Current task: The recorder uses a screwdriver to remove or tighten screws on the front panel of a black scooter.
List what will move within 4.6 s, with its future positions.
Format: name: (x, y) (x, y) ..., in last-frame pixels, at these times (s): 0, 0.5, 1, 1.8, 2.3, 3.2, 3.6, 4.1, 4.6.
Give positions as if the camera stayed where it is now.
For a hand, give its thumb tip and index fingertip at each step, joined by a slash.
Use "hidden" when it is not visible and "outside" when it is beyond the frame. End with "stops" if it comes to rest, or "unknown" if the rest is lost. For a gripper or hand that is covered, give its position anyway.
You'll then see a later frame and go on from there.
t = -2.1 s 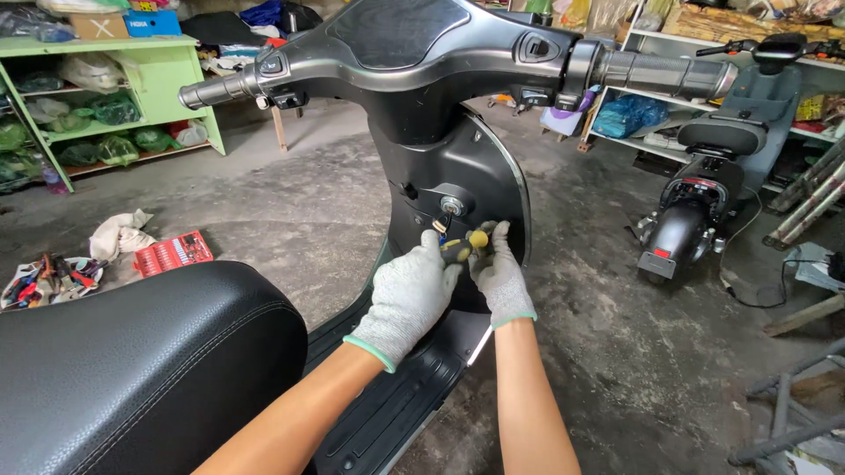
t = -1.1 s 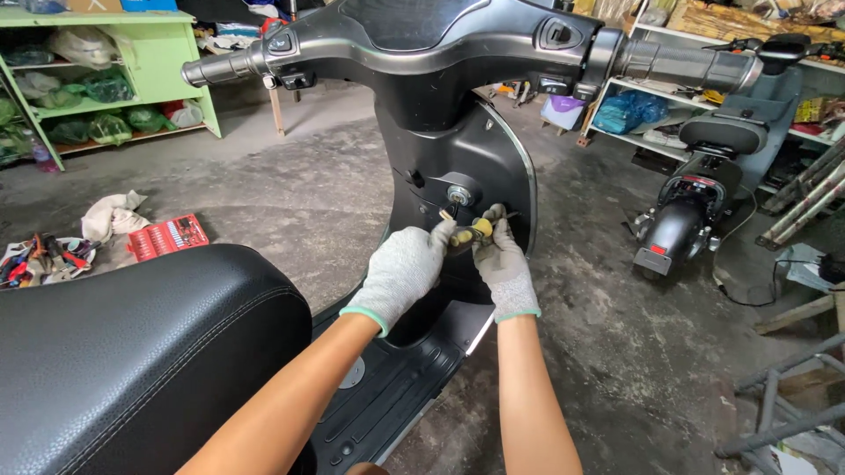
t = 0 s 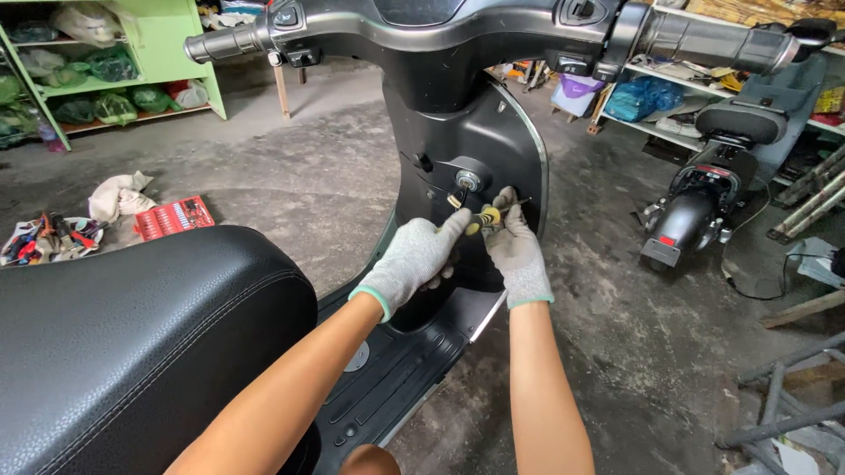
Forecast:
yellow and black screwdriver: (481, 220) (466, 223) (428, 353) (482, 294) stops
left hand: (468, 213)/(447, 265) (461, 236)/(445, 244) (418, 370)/(419, 366) (479, 308)/(463, 292) stops
right hand: (520, 203)/(507, 193) (506, 199)/(496, 206) (454, 309)/(444, 308) (505, 273)/(498, 270) stops

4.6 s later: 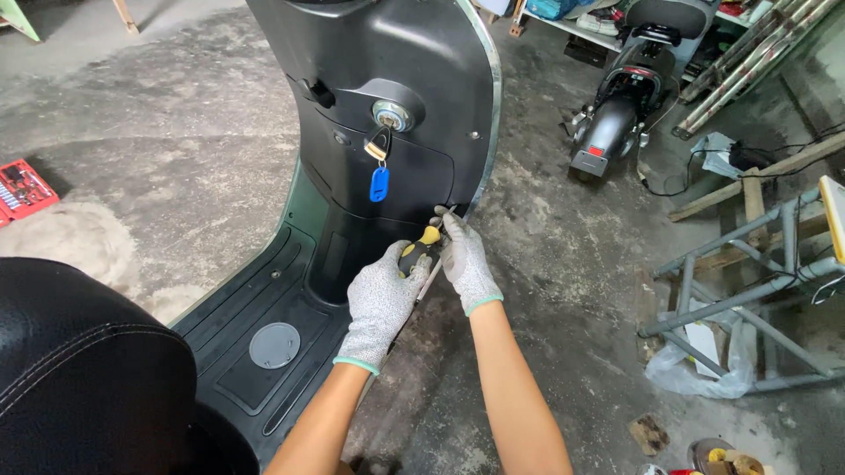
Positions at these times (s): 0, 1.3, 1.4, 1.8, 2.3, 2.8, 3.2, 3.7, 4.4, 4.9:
yellow and black screwdriver: (424, 243) (413, 230) (421, 230) (426, 212) (426, 226) (432, 227) (428, 232) (424, 235) (419, 231) (417, 228)
left hand: (429, 261)/(407, 243) (425, 245)/(406, 229) (433, 248)/(413, 227) (415, 210)/(425, 232) (423, 258)/(407, 219) (421, 242)/(404, 254) (407, 254)/(394, 268) (414, 259)/(393, 260) (401, 260)/(386, 274) (405, 252)/(385, 245)
right hand: (447, 213)/(437, 212) (469, 451)/(467, 438) (463, 450)/(460, 433) (438, 263)/(436, 245) (431, 226)/(413, 224) (443, 229)/(424, 225) (449, 227)/(421, 218) (449, 222)/(416, 216) (437, 225)/(417, 219) (441, 222)/(420, 215)

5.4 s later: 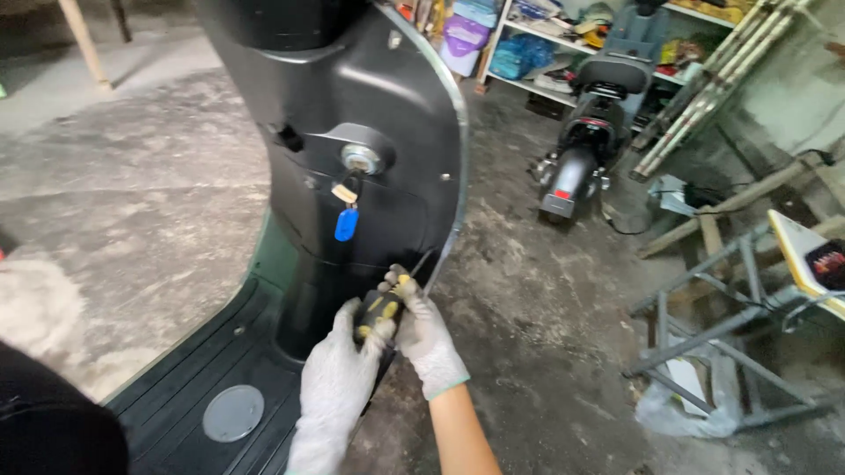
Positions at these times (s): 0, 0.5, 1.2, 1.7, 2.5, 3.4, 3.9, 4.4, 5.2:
yellow and black screwdriver: (393, 296) (392, 291) (393, 295) (396, 293) (398, 294) (400, 292) (354, 321) (340, 374) (344, 378)
left hand: (379, 319)/(364, 319) (375, 314)/(358, 313) (388, 333)/(364, 334) (387, 322)/(369, 358) (384, 310)/(352, 302) (376, 301)/(385, 320) (345, 331)/(347, 328) (340, 395)/(326, 385) (349, 393)/(336, 389)
right hand: (412, 283)/(397, 270) (410, 282)/(396, 271) (414, 281)/(393, 281) (409, 293)/(393, 280) (415, 284)/(402, 281) (412, 283)/(403, 276) (370, 302)/(360, 302) (348, 374)/(342, 377) (355, 363)/(351, 372)

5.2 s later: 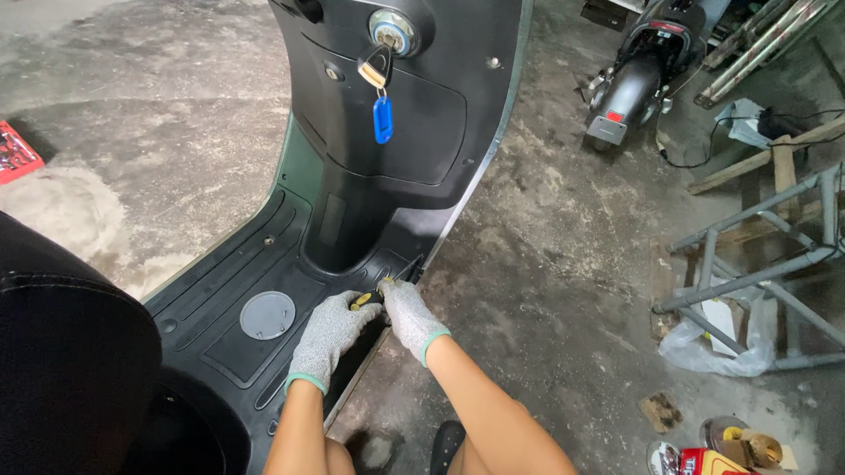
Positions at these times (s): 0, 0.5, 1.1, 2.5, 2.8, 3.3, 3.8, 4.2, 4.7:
yellow and black screwdriver: (374, 294) (374, 294) (367, 280) (364, 281) (364, 287) (375, 285) (368, 273) stops
left hand: (379, 308)/(365, 304) (382, 309)/(364, 292) (364, 284)/(363, 296) (364, 304)/(342, 302) (347, 287)/(344, 308) (346, 282)/(369, 314) (346, 283)/(356, 311) (353, 301)/(341, 293) (365, 296)/(347, 280)
right hand: (384, 281)/(380, 290) (382, 281)/(376, 290) (383, 270)/(377, 277) (374, 268)/(362, 275) (375, 267)/(362, 273) (378, 267)/(365, 275) (381, 267)/(372, 268) (373, 269)/(367, 276) (382, 260)/(373, 265)

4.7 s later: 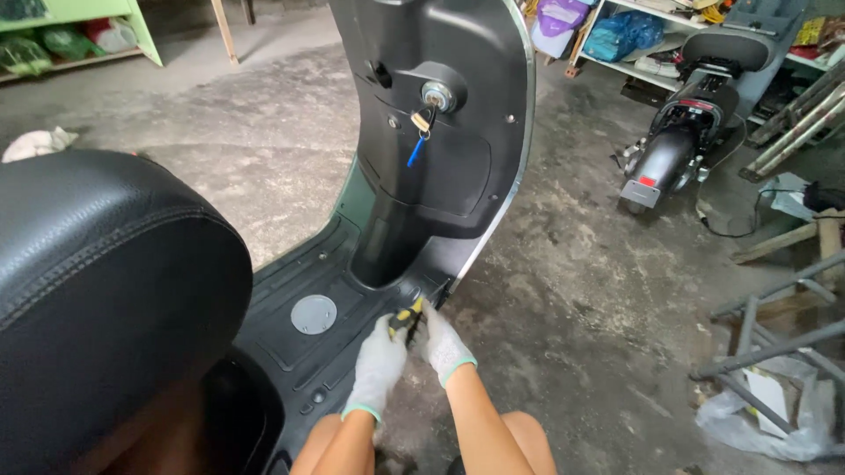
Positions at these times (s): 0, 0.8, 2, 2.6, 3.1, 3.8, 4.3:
left hand: (405, 329)/(391, 314) (394, 312)/(394, 341) (382, 313)/(410, 335) (407, 313)/(401, 338) (423, 328)/(399, 310) (400, 302)/(412, 322) (398, 298)/(409, 320)
right hand: (423, 303)/(415, 307) (423, 301)/(414, 303) (432, 303)/(413, 298) (434, 300)/(418, 298) (438, 295)/(441, 300) (464, 293)/(470, 281) (463, 291)/(476, 286)

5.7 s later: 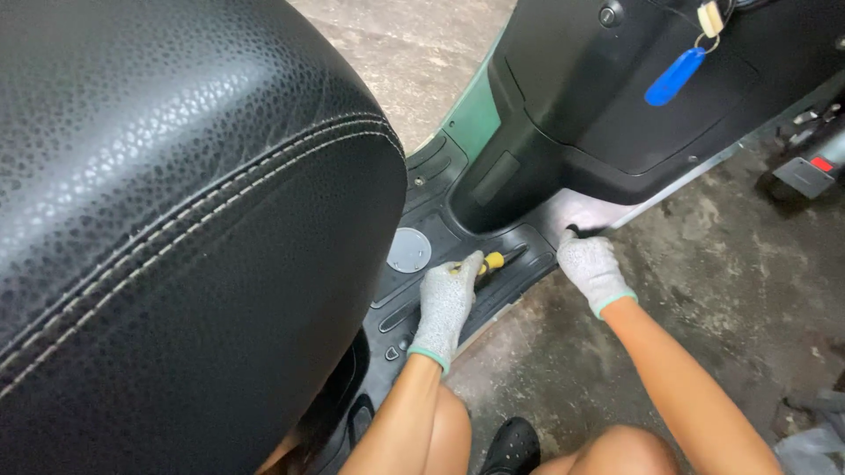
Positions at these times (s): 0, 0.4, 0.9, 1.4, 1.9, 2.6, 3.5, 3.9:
yellow and black screwdriver: (486, 265) (495, 261) (499, 276) (499, 278) (498, 282) (500, 280) (501, 276) (479, 277)
left hand: (482, 254)/(481, 275) (494, 263)/(492, 268) (499, 280)/(495, 274) (499, 287)/(491, 276) (501, 305)/(466, 282) (497, 287)/(481, 295) (479, 265)/(484, 286) (458, 272)/(469, 298)
right hand: (573, 241)/(577, 239) (557, 250)/(567, 251) (537, 253)/(525, 252) (534, 251)/(522, 250) (534, 252)/(530, 253) (545, 251)/(555, 253) (551, 255)/(563, 244) (515, 253)/(530, 243)

